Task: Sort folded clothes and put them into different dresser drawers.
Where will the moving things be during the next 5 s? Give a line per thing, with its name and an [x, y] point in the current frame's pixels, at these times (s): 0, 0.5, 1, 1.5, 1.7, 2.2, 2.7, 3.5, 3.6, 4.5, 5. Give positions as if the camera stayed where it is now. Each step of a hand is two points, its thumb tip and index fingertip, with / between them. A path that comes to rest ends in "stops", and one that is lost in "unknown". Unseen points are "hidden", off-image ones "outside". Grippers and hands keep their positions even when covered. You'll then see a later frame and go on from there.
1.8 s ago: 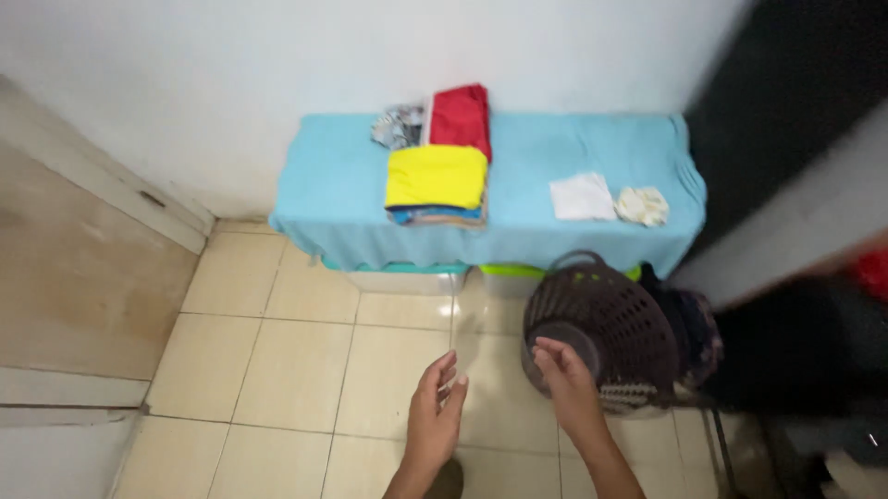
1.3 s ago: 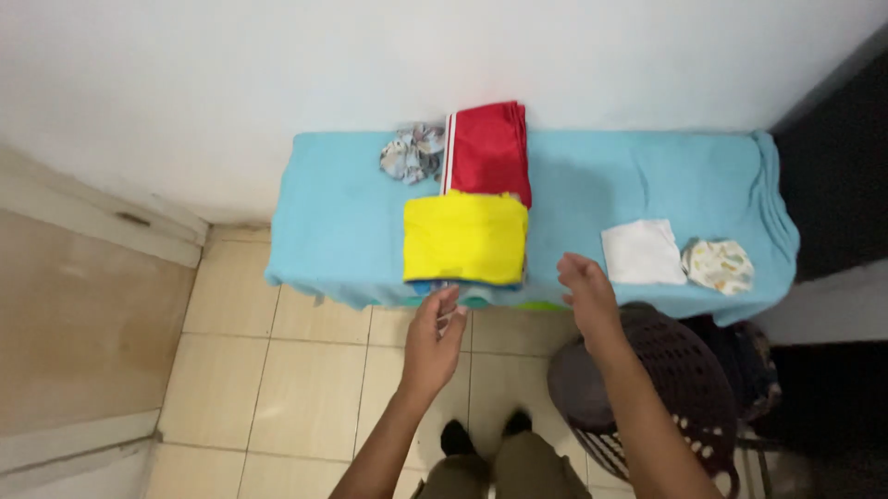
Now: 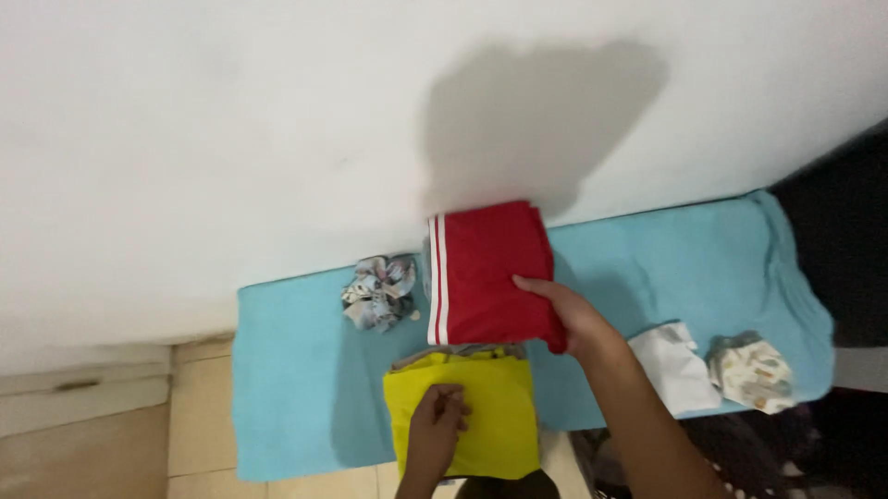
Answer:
red shorts with white stripes: [491, 274] [557, 380] [570, 406] outside outside outside outside outside outside outside outside
light blue denim shorts: [426, 270] [476, 329] [490, 351] outside outside outside outside outside outside outside outside
small cream patterned cloth: [751, 371] [751, 371] [747, 354] outside outside outside outside outside outside outside outside
left hand: [463, 396]/[463, 390] [563, 439]/[576, 437] [575, 406]/[610, 409] [703, 488]/outside outside outside outside outside outside outside outside
right hand: [517, 280]/[505, 285] [650, 392]/[637, 381] [763, 380]/[758, 349] outside outside outside outside outside outside outside outside

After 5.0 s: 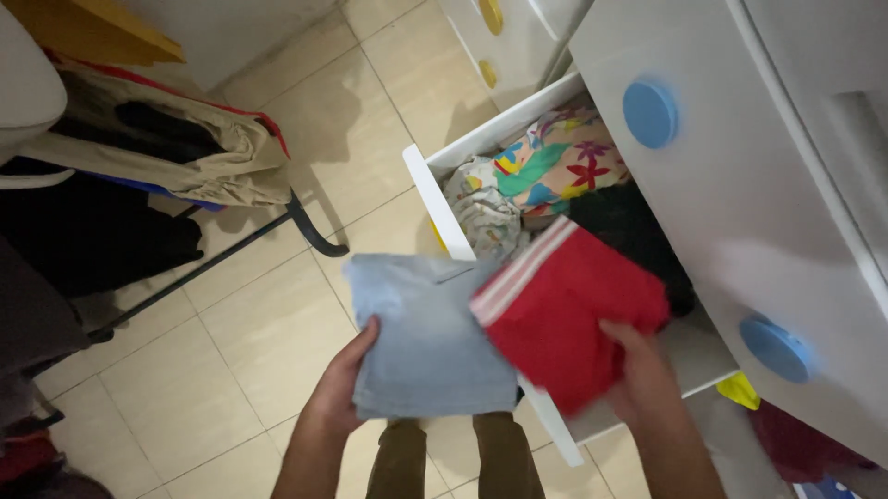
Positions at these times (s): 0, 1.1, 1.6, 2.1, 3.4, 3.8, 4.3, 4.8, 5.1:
red shorts with white stripes: [572, 310] [568, 165] [568, 165] [568, 165] hidden hidden hidden hidden hidden
light blue denim shorts: [427, 337] [567, 378] [627, 261] [613, 246] hidden hidden hidden hidden hidden
plain red garment: hidden hidden hidden hidden hidden hidden [596, 176] [596, 176] [496, 227]
white drawer with blue knobs: [715, 233] [715, 233] [715, 233] [715, 233] [715, 233] [698, 236] [571, 304] [502, 430] [502, 430]
left hand: [377, 322]/[410, 331] [524, 317]/[542, 341] [589, 251]/[566, 232] [467, 319]/[443, 298] [505, 368]/[496, 345] [527, 326]/[520, 296] [534, 382]/[525, 329] [545, 432]/[552, 404] [544, 440]/[556, 418]
right hand: [607, 317]/[601, 298] [669, 365]/[614, 371] [683, 278]/[688, 260] [598, 280]/[625, 242] [618, 334]/[648, 309] [706, 371]/[766, 358] [532, 495]/[609, 486] outside [579, 281]/[616, 242]

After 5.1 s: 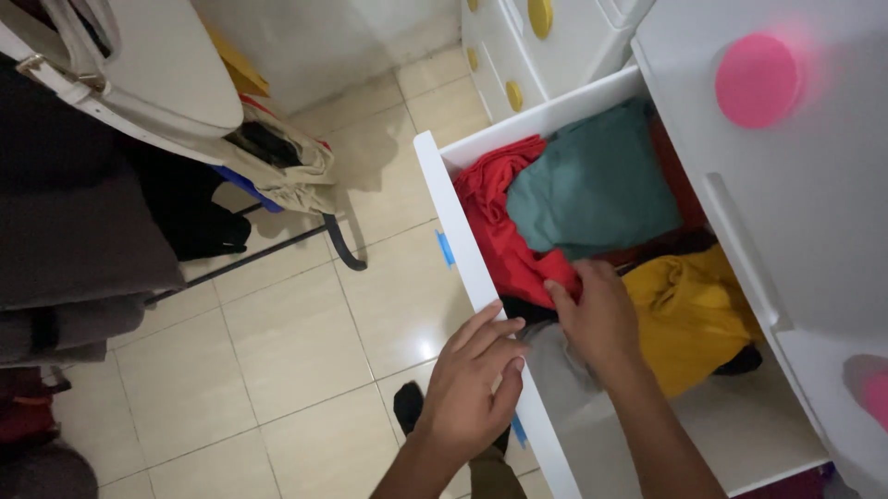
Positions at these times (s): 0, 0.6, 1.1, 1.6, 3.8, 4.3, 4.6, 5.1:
plain red garment: [502, 229] [567, 250] [713, 80] [538, 282] hidden [625, 377] [622, 402] [551, 411]
left hand: [518, 366]/[527, 353] [529, 319]/[507, 264] [567, 334]/[557, 259] [380, 370]/[355, 332] [437, 295]/[422, 268] [438, 384]/[432, 368] [503, 427]/[483, 411] [454, 385]/[481, 358]
right hand: [554, 282]/[583, 259] [658, 254]/[624, 239] outside outside unknown

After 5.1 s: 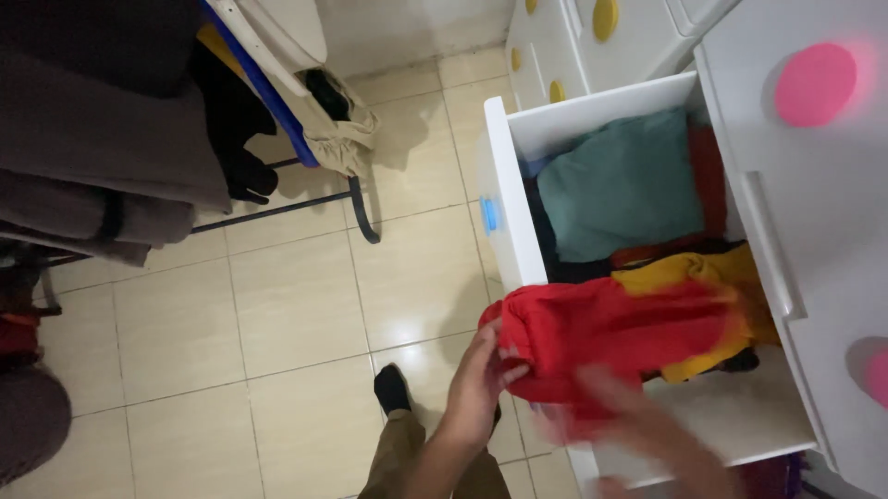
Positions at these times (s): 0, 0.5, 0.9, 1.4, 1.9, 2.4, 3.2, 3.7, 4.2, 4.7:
plain red garment: [604, 340] [530, 339] [554, 337] [599, 341] [520, 320] [565, 323] [517, 348] [597, 289] [601, 190] [633, 196]
left hand: [487, 334]/[511, 317] [450, 343]/[496, 328] [486, 347]/[521, 336] [520, 343]/[506, 334] [389, 319]/[390, 295] [414, 331]/[406, 294] [453, 296]/[484, 295] [593, 299]/[587, 269] [601, 254]/[577, 244] [618, 238]/[593, 203]
right hand: [588, 448]/[579, 411] [578, 347]/[601, 325] [566, 360]/[585, 313] [676, 333]/[642, 309] [682, 318]/[655, 289] [669, 350]/[653, 303] [596, 339]/[590, 337] [719, 320]/[683, 302] [675, 178]/[719, 154] [703, 197]/[722, 201]

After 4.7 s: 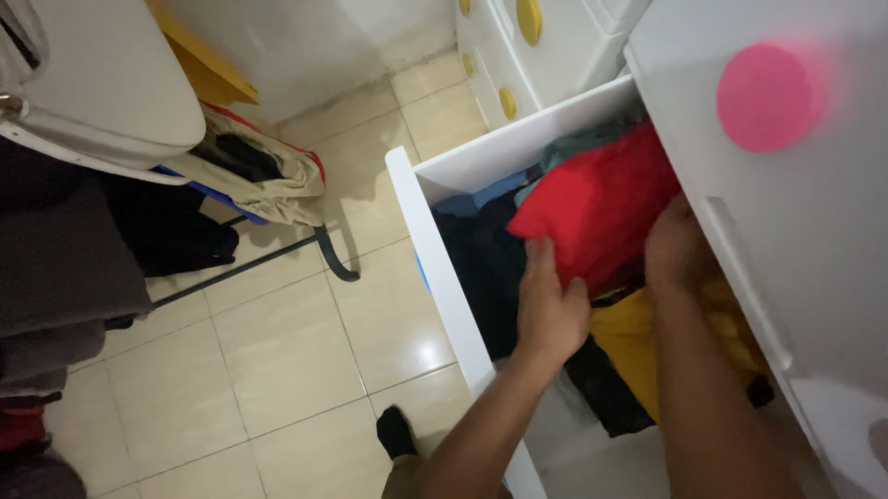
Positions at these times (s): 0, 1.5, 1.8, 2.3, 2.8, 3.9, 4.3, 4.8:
plain red garment: [599, 205] [609, 200] [613, 186] stops
mustard yellow garment: [635, 347] [670, 337] [682, 330] [675, 306] stops
left hand: [576, 271]/[544, 233] [587, 302]/[580, 284] [596, 289]/[588, 270] [252, 475]/[247, 439] outside outside outside outside
right hand: [677, 198]/[701, 196] [647, 295]/[684, 268] [634, 311]/[690, 268] [466, 420]/[463, 370] outside outside outside outside

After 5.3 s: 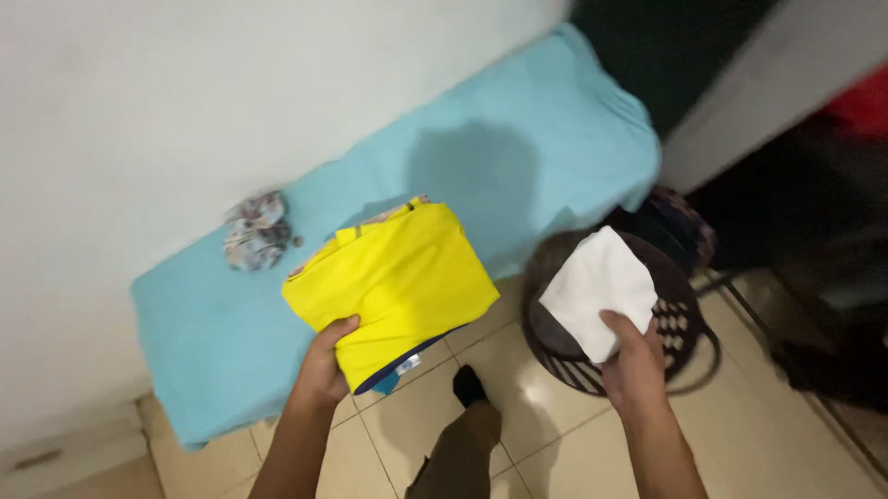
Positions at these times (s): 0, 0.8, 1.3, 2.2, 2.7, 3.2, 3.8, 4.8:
folded white cloth: [599, 291] outside outside outside hidden hidden hidden hidden
clothes stack with bright yellow shirt: [391, 291] outside outside outside outside outside outside outside
left hand: [360, 321]/[376, 304] outside outside outside outside outside outside outside
right hand: [608, 314]/[618, 287] outside outside outside outside outside outside outside

